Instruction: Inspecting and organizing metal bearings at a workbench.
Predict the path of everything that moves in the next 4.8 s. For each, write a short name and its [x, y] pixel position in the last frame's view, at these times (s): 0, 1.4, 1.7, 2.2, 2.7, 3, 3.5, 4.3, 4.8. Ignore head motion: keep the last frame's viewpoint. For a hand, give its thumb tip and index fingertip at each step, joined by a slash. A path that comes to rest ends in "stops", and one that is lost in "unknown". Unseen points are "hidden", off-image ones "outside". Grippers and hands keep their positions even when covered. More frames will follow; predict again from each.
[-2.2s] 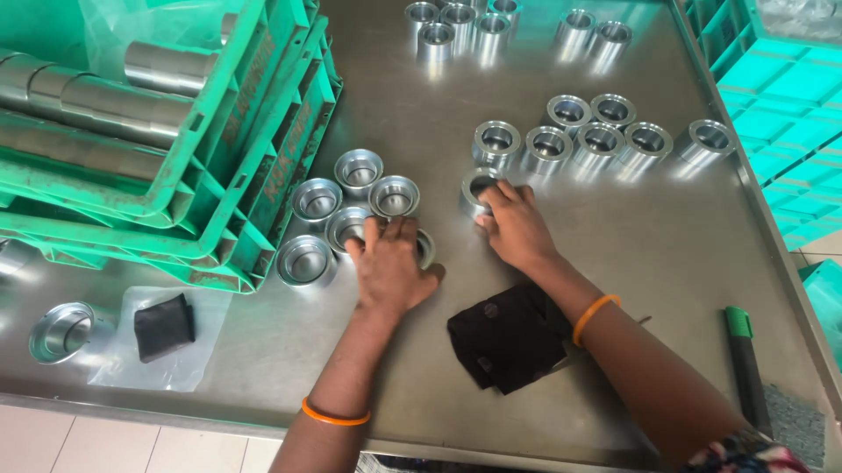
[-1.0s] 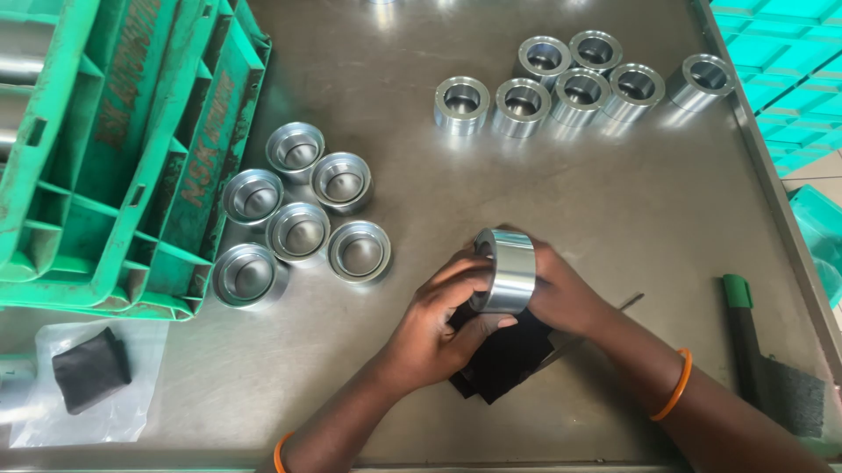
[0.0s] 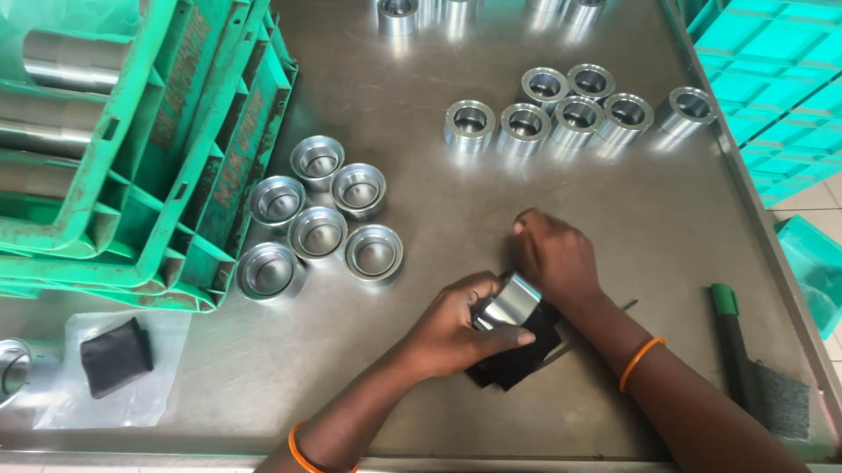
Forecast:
steel bearing ring: [509, 304] [528, 322] [530, 322] [527, 324] [523, 314] [521, 308] [501, 254] [504, 255] [443, 246]
dark abrasive pad: hidden hidden [518, 267] hidden hidden hidden [570, 265] stops
left hand: [528, 338]/[512, 308] [531, 351]/[536, 319] [532, 348]/[535, 321] [532, 354]/[535, 321] [531, 354]/[535, 321] [536, 348]/[529, 304] [501, 297]/[504, 266] [510, 297]/[500, 267] [403, 226]/[441, 236]
right hand: [520, 239]/[520, 231] [487, 237]/[460, 244] [501, 236]/[463, 247] [499, 242]/[457, 249] [444, 277]/[430, 262] [493, 239]/[498, 217] [501, 252]/[482, 231] [495, 262]/[483, 222] [482, 256]/[466, 234]

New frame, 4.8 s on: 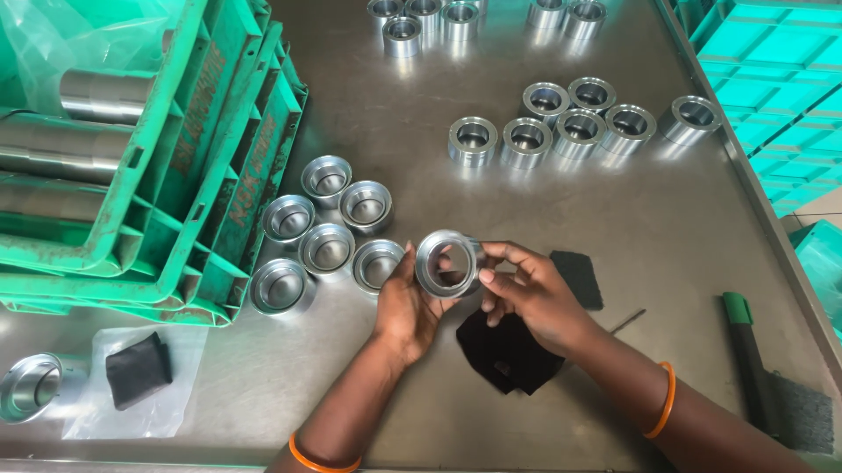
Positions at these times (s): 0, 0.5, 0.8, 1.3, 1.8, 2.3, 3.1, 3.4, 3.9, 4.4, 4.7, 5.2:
steel bearing ring: [447, 264] [440, 280] [441, 298] [386, 266] [392, 259] [86, 65] hidden hidden hidden hidden hidden hidden
steel bearing ring: [326, 179] [326, 179] [326, 179] [326, 179] [303, 182] [335, 188] outside outside hidden hidden hidden hidden
steel bearing ring: [288, 219] [288, 219] [288, 219] [288, 219] [288, 219] [288, 219] [288, 219] [288, 219] [288, 219] [320, 214] [320, 92] [222, 74]
steel bearing ring: [364, 206] [364, 206] [364, 206] [363, 218] [314, 172] [357, 171] outside outside hidden hidden hidden hidden
steel bearing ring: [326, 250] [326, 250] [326, 250] [326, 250] [326, 250] [326, 250] [326, 250] [326, 250] [326, 250] [341, 252] [347, 253] [226, 224]
steel bearing ring: [280, 286] [280, 286] [280, 286] [280, 286] [280, 286] [280, 286] [332, 282] [347, 281] [356, 261] [351, 247] [363, 247] [283, 262]
steel bearing ring: [378, 265] [378, 265] [378, 265] [388, 274] [392, 267] [107, 76] hidden hidden hidden hidden hidden hidden
left hand: [408, 245]/[446, 254] [385, 245]/[459, 240] [417, 260]/[451, 228] [419, 276]/[392, 233] [417, 294]/[418, 255] [141, 98]/[84, 39] [290, 235]/[275, 202] [359, 289]/[348, 281] [377, 289]/[365, 273] [369, 275]/[358, 259] [377, 280]/[373, 267] [314, 277]/[299, 251]
right hand: [484, 274]/[470, 252] [485, 305]/[476, 281] [438, 388]/[421, 337] [416, 245]/[390, 229] [347, 210]/[348, 190] [378, 211]/[378, 193] outside [61, 114]/[22, 108] [236, 110]/[221, 117] [358, 238]/[340, 224] [347, 133]/[347, 115] [210, 89]/[205, 92]

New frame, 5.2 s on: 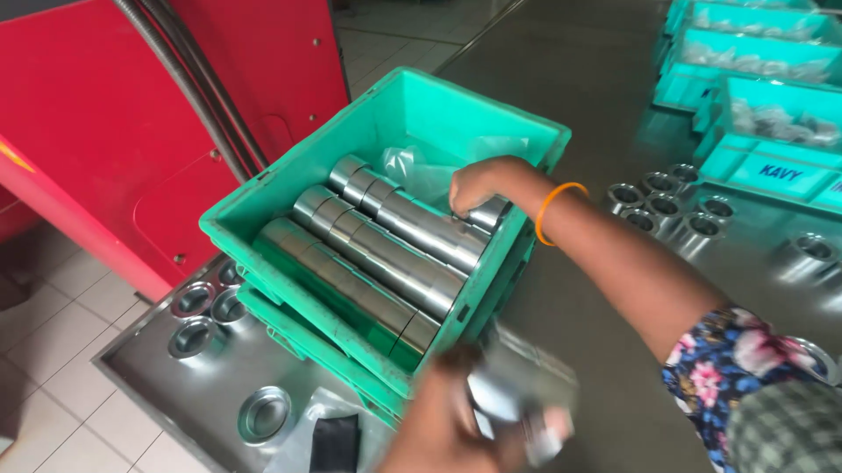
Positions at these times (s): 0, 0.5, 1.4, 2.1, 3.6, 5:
steel bearing ring: [529, 374] [433, 197] hidden hidden hidden hidden
steel bearing ring: [510, 405] [417, 194] hidden hidden hidden hidden
steel bearing ring: [632, 225] [632, 225] [632, 225] [632, 225] [632, 225] [619, 349]
steel bearing ring: [624, 198] [624, 198] [624, 198] [655, 271] [699, 354] [699, 354]
steel bearing ring: [656, 189] [656, 189] hidden [655, 247] [690, 310] [690, 310]
steel bearing ring: [693, 183] [693, 183] [693, 183] [715, 242] [731, 302] [729, 305]
steel bearing ring: [708, 233] [708, 233] [708, 233] [752, 299] [764, 398] [764, 398]
steel bearing ring: [725, 215] [725, 215] [725, 215] [752, 267] hidden [787, 335]
left hand: [552, 442]/[533, 403] [449, 175]/[433, 179] [372, 196]/[386, 146] [377, 197]/[388, 181] [366, 210]/[357, 192] [614, 381]/[625, 359]
right hand: [466, 216]/[455, 213] [774, 357]/[763, 328] [624, 217]/[650, 192] [642, 285]/[651, 257] [720, 304]/[716, 296] [839, 402]/outside

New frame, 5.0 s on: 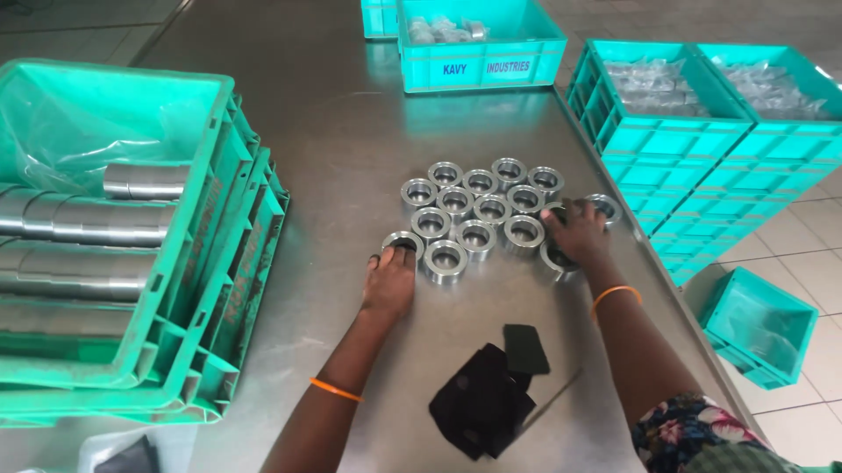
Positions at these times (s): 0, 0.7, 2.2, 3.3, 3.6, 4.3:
steel bearing ring: [445, 261] [445, 261] [445, 261] [445, 261] [455, 266] [513, 362]
steel bearing ring: [403, 248] [448, 318] [447, 330] hidden hidden hidden
left hand: [405, 275]/[408, 254] [455, 357]/[448, 340] [460, 392]/[439, 355] outside unknown
right hand: [543, 217]/[566, 198] [477, 333]/[466, 304] [485, 337]/[481, 320] [486, 329]/[495, 315] [450, 294]/[455, 272] [502, 350]/[484, 327]

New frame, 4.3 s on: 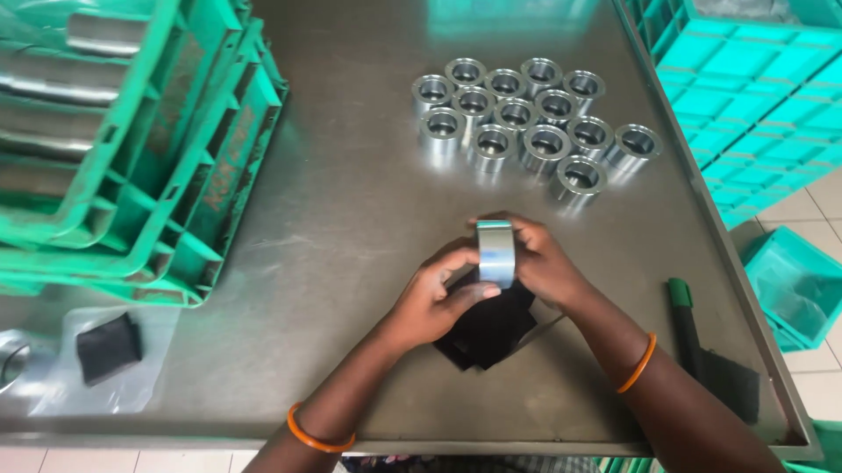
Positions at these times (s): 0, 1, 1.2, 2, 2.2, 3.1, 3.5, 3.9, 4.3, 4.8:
steel bearing ring: [495, 254] [461, 245] [462, 247] [467, 256] [445, 253] outside outside outside outside hidden
left hand: [496, 292]/[496, 271] [465, 291]/[464, 255] [465, 291]/[463, 261] [461, 295]/[468, 271] [462, 298]/[464, 269] [26, 297]/outside outside [31, 315]/outside [224, 295]/[174, 271] [514, 337]/[516, 287]
right hand: [488, 246]/[473, 224] [475, 258]/[466, 271] [473, 259]/[464, 270] [478, 267]/[471, 266] [483, 264]/[477, 253] [500, 265]/[498, 255] [485, 275]/[483, 265] [469, 255]/[468, 251] [446, 97]/[470, 72] [455, 126]/[452, 113]

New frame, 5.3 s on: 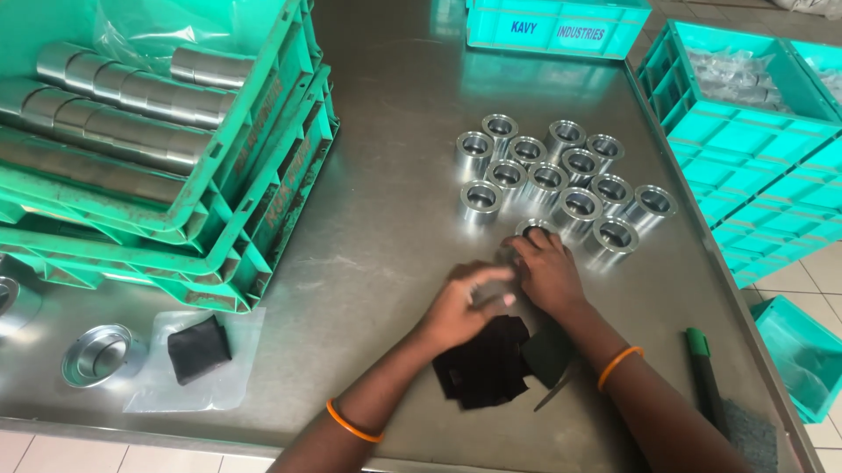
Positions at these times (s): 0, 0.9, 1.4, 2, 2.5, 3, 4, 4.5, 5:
steel bearing ring: [535, 235] [536, 259] [532, 262] [527, 311] [524, 309] [514, 321] [531, 294] [539, 259] [523, 268]
dark abrasive pad: [547, 352] [547, 352] [554, 338] [561, 323] [534, 301] hidden hidden [573, 271] [573, 271]
left hand: [515, 307]/[512, 288] [532, 315]/[530, 292] [531, 316]/[530, 284] [527, 362]/[524, 340] [535, 351]/[532, 331] [522, 346]/[526, 325] [533, 341]/[529, 309] [526, 317]/[528, 293] [526, 316]/[523, 286]
right hand: [513, 263]/[503, 239] [526, 284]/[514, 251] [518, 302]/[502, 287] [555, 323]/[550, 302] [508, 269]/[486, 276] [486, 282]/[466, 267] [518, 282]/[517, 256] [528, 283]/[513, 255] [513, 295]/[498, 296]

